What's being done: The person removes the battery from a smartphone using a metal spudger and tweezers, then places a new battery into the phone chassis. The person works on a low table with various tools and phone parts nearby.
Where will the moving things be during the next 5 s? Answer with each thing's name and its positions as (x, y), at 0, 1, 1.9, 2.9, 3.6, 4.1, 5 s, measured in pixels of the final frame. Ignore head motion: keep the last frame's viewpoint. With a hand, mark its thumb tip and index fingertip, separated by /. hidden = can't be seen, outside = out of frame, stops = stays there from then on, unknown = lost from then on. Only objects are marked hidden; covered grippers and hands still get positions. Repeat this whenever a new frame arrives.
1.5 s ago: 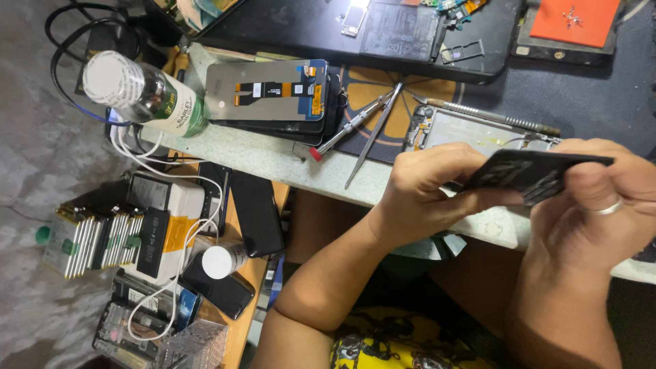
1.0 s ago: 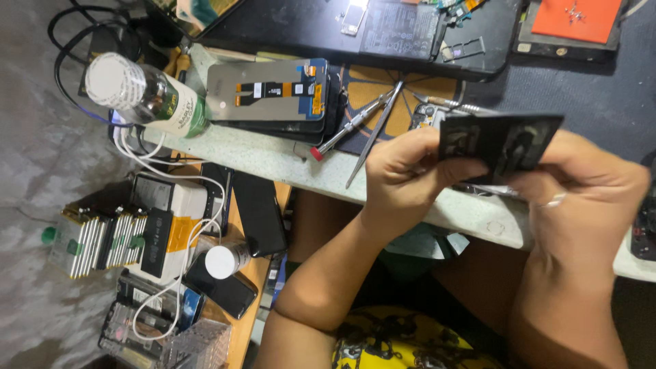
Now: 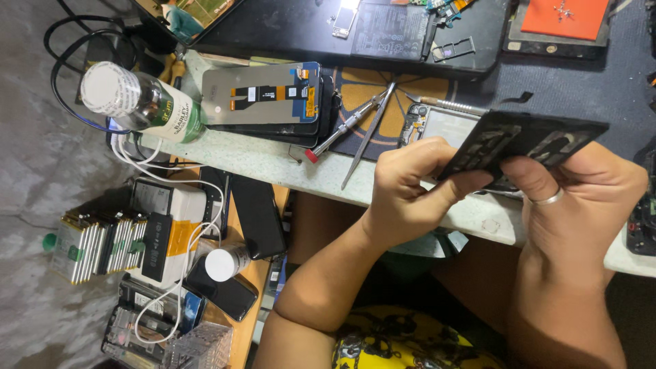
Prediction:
black phone battery with adhesive marks: (518, 149) (492, 115) (491, 111) (506, 125) (526, 119) (514, 116) (491, 188)
left hand: (482, 181)/(470, 176) (456, 160)/(454, 129) (442, 141)/(451, 120) (450, 169)/(457, 145) (460, 165)/(458, 167) (460, 159)/(455, 171) (468, 168)/(456, 177)
right hand: (512, 166)/(523, 145) (497, 158)/(500, 134) (506, 160)/(504, 132) (507, 173)/(522, 146) (521, 153)/(517, 154) (554, 147)/(506, 157) (498, 170)/(502, 160)

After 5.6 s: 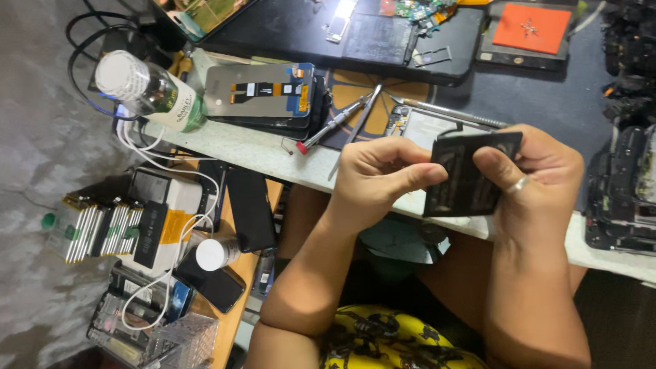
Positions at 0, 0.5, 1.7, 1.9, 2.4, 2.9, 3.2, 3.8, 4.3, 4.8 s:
black phone battery with adhesive marks: (469, 174) (465, 118) (478, 169) (479, 173) (503, 168) (490, 140) (496, 155) (550, 138) (551, 141) (524, 105)
black Huawei battery with printed label: (376, 40) (376, 40) (376, 40) (376, 40) (376, 40) (376, 40) (376, 40) (376, 40) (379, 43) (409, 31)
left hand: (434, 173)/(433, 167) (472, 175)/(472, 156) (450, 160)/(443, 163) (454, 165)/(444, 163) (469, 199)/(464, 182) (450, 184)/(446, 157) (457, 193)/(450, 172) (376, 86)/(378, 55) (348, 54)/(354, 56) (388, 76)/(388, 58)
right hand: (482, 158)/(486, 156) (497, 173)/(486, 129) (480, 150)/(489, 144) (480, 155)/(489, 155) (554, 162)/(529, 164) (476, 180)/(494, 148) (485, 186)/(494, 159) (597, 134)/(563, 113) (603, 131)/(561, 150) (538, 128)/(528, 123)

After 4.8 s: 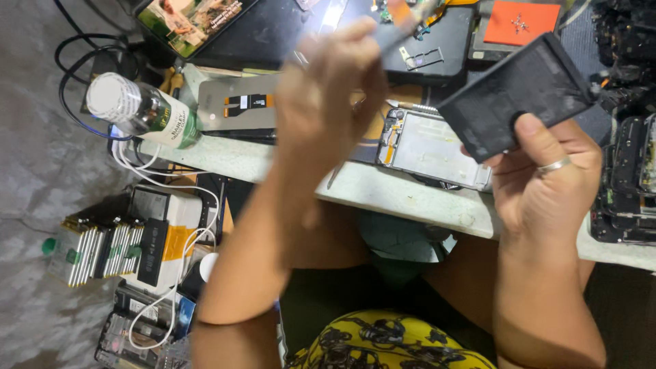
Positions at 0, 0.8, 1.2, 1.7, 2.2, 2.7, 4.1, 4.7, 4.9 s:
black Huawei battery with printed label: (395, 29) (488, 95) (488, 100) (452, 118) (268, 57) (281, 51) (352, 55) (356, 52) (357, 51)
left hand: (376, 77)/(374, 58) (483, 156)/(465, 127) (484, 150)/(472, 127) (438, 171)/(425, 144) (265, 93)/(252, 57) (274, 82)/(269, 48) (335, 88)/(355, 41) (382, 86)/(387, 48) (403, 84)/(398, 71)
right hand: (531, 120)/(521, 116) (521, 131)/(495, 123) (510, 134)/(505, 163) (466, 163)/(453, 149) (506, 133)/(482, 148) (513, 139)/(486, 156) (518, 140)/(488, 158) stops

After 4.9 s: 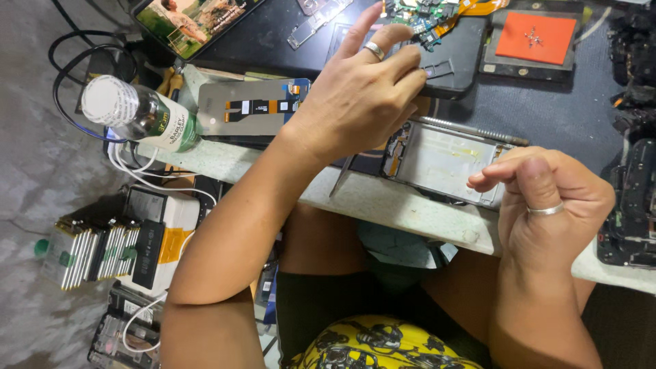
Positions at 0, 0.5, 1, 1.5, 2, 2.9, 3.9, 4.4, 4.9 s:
left hand: (412, 98)/(408, 85) (412, 97)/(420, 75) (414, 201)/(411, 189) (406, 205)/(417, 181) (406, 205)/(417, 184) (370, 203)/(336, 191) (403, 206)/(412, 190) (402, 199)/(409, 185) (401, 197)/(405, 185)
right hand: (534, 164)/(499, 180) (545, 163)/(510, 180) (619, 172)/(605, 161) (528, 158)/(525, 136) (515, 162)/(507, 150) (526, 162)/(510, 153) (511, 164)/(498, 160) (519, 157)/(510, 150) (527, 152)/(527, 143)

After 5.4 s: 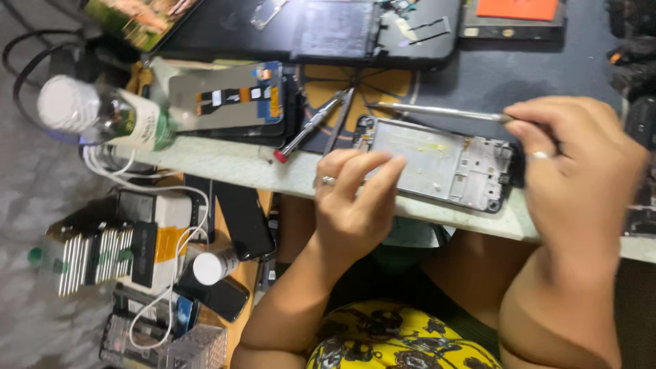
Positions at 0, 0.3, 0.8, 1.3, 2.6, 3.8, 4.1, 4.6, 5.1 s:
metal craft knife (spudger): (451, 113) (441, 171) (338, 179) (383, 230) (412, 234) (398, 219) (411, 235) (417, 252) (406, 235)
open smartphone chassis: (436, 163) (436, 163) (436, 163) (421, 147) (424, 144) stops
left hand: (394, 170)/(401, 156) (402, 167)/(417, 133) (375, 160)/(355, 149) (424, 189)/(418, 182) (441, 191)/(444, 174) (437, 183)/(437, 170) (440, 187)/(446, 175) (446, 200)/(446, 182) (437, 191)/(443, 177)
right hand: (520, 138)/(521, 125) (506, 207)/(521, 184) (469, 216)/(484, 129) (455, 216)/(475, 131) (457, 219)/(471, 137) stops

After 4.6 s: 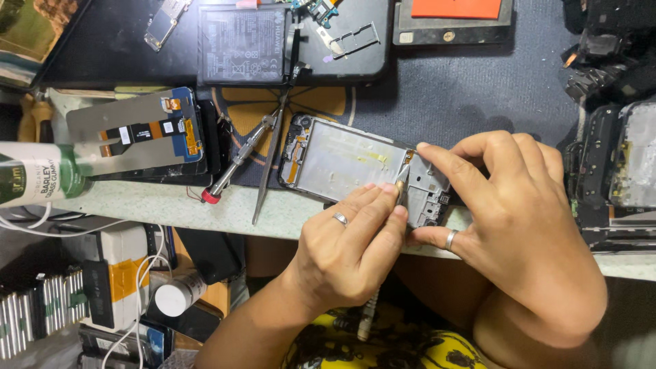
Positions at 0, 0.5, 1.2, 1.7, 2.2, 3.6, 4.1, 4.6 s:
metal craft knife (spudger): (377, 277) (365, 259) (358, 250) (356, 258) (355, 259) (359, 263) (368, 280) (362, 252)
left hand: (401, 222)/(399, 203) (392, 211)/(394, 200) (390, 208)/(392, 200) (384, 217)/(388, 202) (385, 217)/(389, 205) (394, 214)/(384, 214) (398, 223)/(397, 213) (393, 214)/(391, 209)

